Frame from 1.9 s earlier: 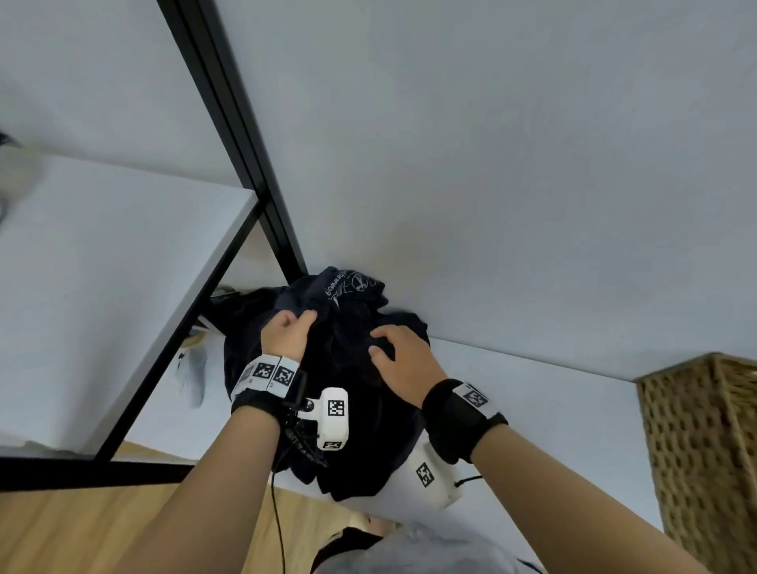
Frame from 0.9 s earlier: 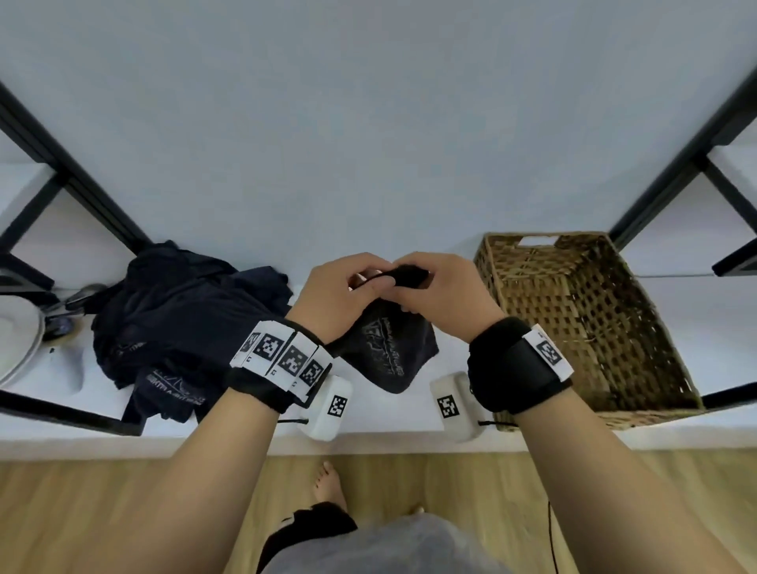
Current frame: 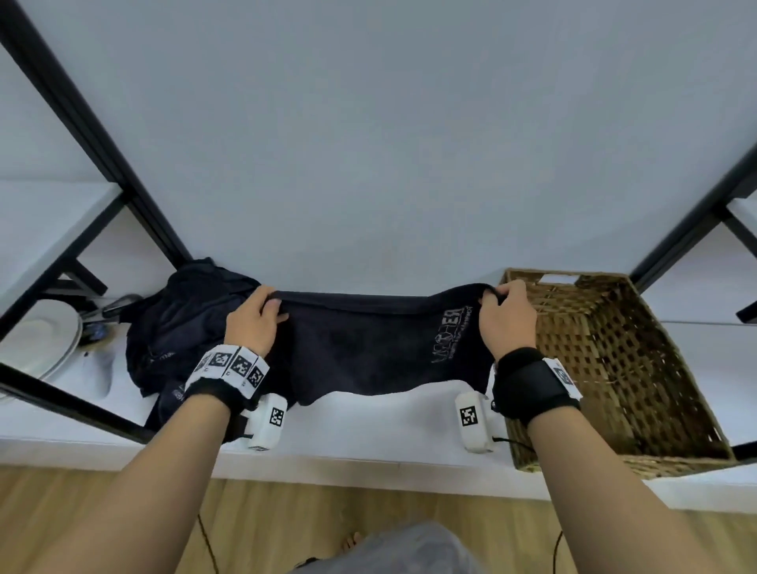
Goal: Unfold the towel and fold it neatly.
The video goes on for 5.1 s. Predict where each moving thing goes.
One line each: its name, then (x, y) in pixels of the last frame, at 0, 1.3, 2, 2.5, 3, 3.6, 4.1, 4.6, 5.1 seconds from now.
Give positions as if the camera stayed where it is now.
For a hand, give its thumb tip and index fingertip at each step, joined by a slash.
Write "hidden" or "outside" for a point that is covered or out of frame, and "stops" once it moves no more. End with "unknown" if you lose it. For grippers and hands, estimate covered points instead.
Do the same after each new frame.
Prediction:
dark navy towel with white logo: (373, 341) (374, 378) (379, 385) (384, 384) (371, 373) (362, 372) (363, 367) (400, 374) (402, 384)
left hand: (273, 300)/(285, 300) (320, 422)/(320, 411) (441, 370)/(457, 351) (452, 351)/(465, 334) (258, 365)/(263, 361) (227, 356)/(215, 361) (265, 347)/(260, 350) (344, 383)/(359, 372) (392, 356)/(398, 354)
right hand: (490, 292)/(492, 295) (470, 450)/(475, 444) (450, 449)/(475, 439) (466, 447)/(490, 429) (385, 424)/(379, 414) (305, 406)/(294, 406) (295, 364)/(288, 362) (364, 380)/(356, 373) (448, 412)/(436, 407)

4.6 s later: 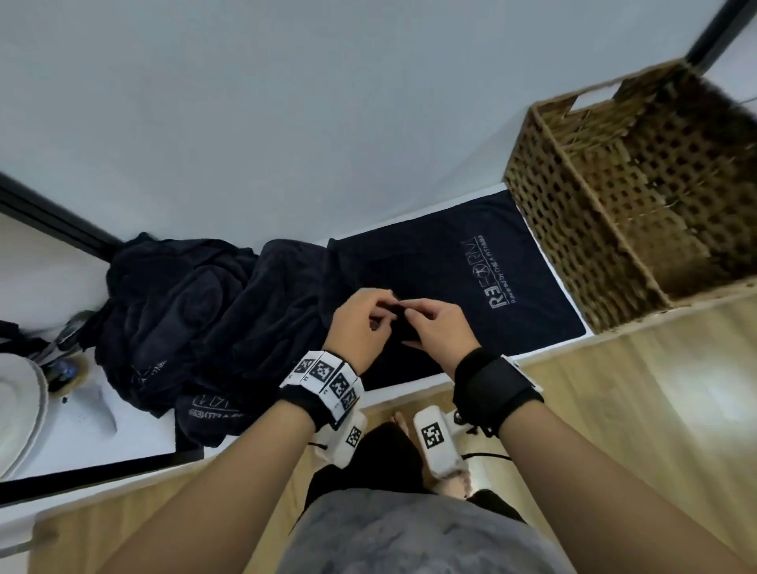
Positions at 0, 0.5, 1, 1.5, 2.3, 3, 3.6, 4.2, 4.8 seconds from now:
dark navy towel with white logo: (444, 284) (442, 293) (466, 288) (454, 293) (460, 302) (466, 284) (454, 261) (459, 291) (442, 203)
left hand: (384, 321)/(397, 301) (421, 267)/(424, 262) (495, 177)/(483, 173) (510, 201)/(499, 197) (470, 223)/(465, 216) (384, 183)/(378, 179) (267, 195)/(259, 218) (294, 240)/(289, 228) (328, 246)/(327, 237)
right hand: (407, 308)/(394, 303) (518, 306)/(502, 305) (595, 312)/(587, 319) (576, 322)/(576, 323) (562, 322)/(563, 320) (609, 280)/(601, 276) outside/(754, 168) (646, 164)/(629, 142) (616, 154)/(600, 146)

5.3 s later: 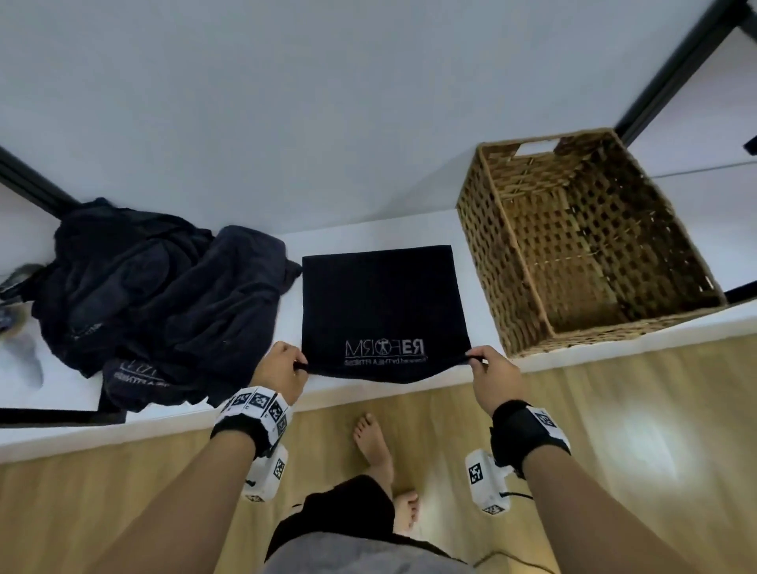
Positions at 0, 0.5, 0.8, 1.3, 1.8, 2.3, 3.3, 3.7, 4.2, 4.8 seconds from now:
dark navy towel with white logo: (383, 314) (377, 298) (378, 283) (378, 277) (378, 282) (373, 299) (409, 284) (408, 298) (412, 310) (427, 241)
left hand: (299, 370)/(304, 365) (299, 333)/(304, 328) (292, 289)/(297, 282) (296, 258)/(292, 253) (342, 309)/(328, 277) (322, 300)/(307, 302) (402, 309)/(399, 285) (384, 310)/(390, 300) (395, 312)/(370, 304) (408, 258)/(384, 246)
right hand: (476, 360)/(468, 356) (460, 325)/(456, 314) (456, 270)/(456, 265) (446, 251)/(452, 239) (401, 305)/(420, 267) (402, 330)/(420, 282) (387, 268)/(373, 289) (420, 299)/(418, 294) (430, 309)/(455, 304) (448, 246)/(461, 236)

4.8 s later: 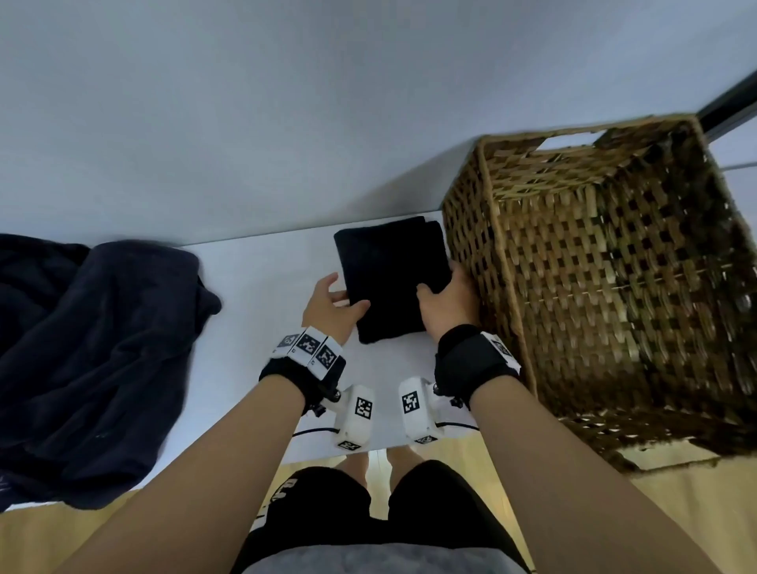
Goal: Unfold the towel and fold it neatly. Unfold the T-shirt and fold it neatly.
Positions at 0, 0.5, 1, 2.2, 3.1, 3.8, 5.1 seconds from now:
dark navy towel with white logo: (393, 278) (397, 259) (405, 256) stops
dark navy towel with white logo: hidden hidden hidden outside hidden outside (226, 393)
left hand: (366, 299)/(336, 274) (376, 287)/(346, 248) (300, 319)/(282, 292) outside unknown
right hand: (423, 284)/(443, 263) (421, 300)/(436, 268) (359, 313)/(354, 288) outside unknown

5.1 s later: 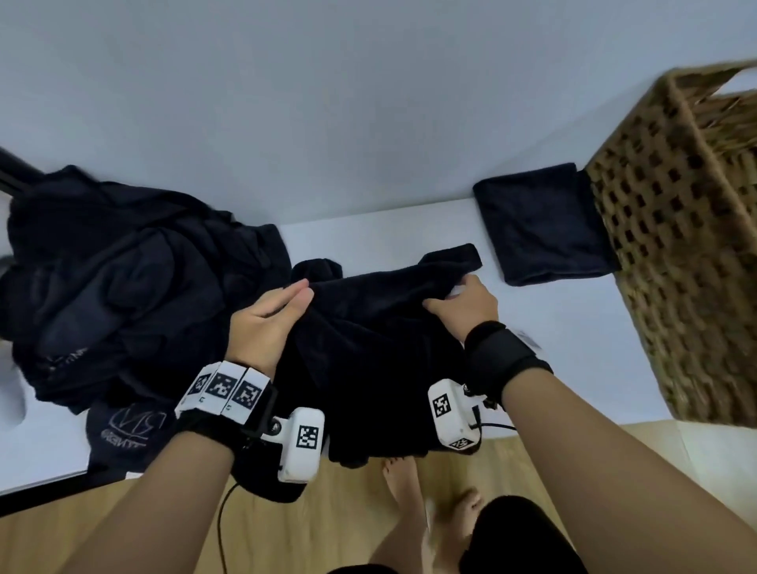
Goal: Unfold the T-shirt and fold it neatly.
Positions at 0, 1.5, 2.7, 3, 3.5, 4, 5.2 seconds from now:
dark navy towel with white logo: (373, 355) (400, 329) (397, 330) (405, 330) (403, 324) (411, 318) (420, 346)
left hand: (311, 299)/(307, 283) (299, 308)/(284, 254) (320, 303)/(292, 254) (380, 351)/(369, 284) (367, 346)/(366, 272) (367, 343)/(366, 312) (330, 449)/(323, 456)
right hand: (426, 299)/(450, 284) (488, 286)/(483, 245) (429, 310)/(451, 255) (429, 309)/(439, 256) (428, 334)/(429, 261) (513, 417)/(530, 398) (557, 406)/(551, 408)

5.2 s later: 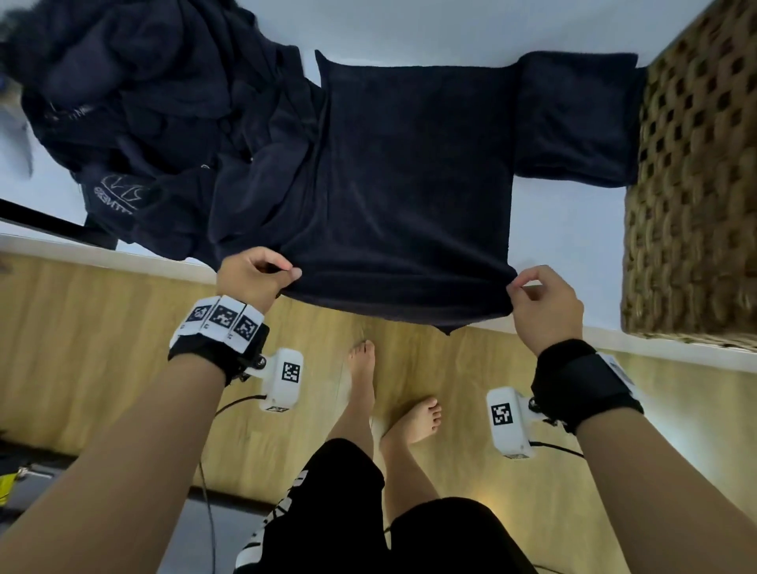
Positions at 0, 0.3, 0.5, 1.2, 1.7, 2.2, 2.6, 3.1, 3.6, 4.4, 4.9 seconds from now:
dark navy towel with white logo: (408, 195) (410, 194) (410, 184) (393, 176) (396, 181) (398, 194) (400, 208) (399, 185) (410, 118) (413, 127) (387, 117)
left hand: (300, 269)/(292, 269) (280, 260)/(286, 248) (265, 206)/(271, 190) (296, 102)/(303, 89) (294, 233)/(298, 233) (314, 314)/(301, 293) (318, 300)/(309, 300) (280, 238)/(264, 247) (266, 148)/(266, 91) (341, 55)/(337, 71) (287, 60)/(271, 65)
right hand: (518, 289)/(512, 288) (519, 290)/(497, 276) (514, 256)/(522, 226) (523, 147)/(524, 124) (486, 301)/(491, 315) (470, 333)/(471, 327) (481, 334)/(475, 332) (530, 250)/(511, 242) (543, 98)/(539, 112) (516, 65)/(521, 74) (487, 76)/(488, 90)

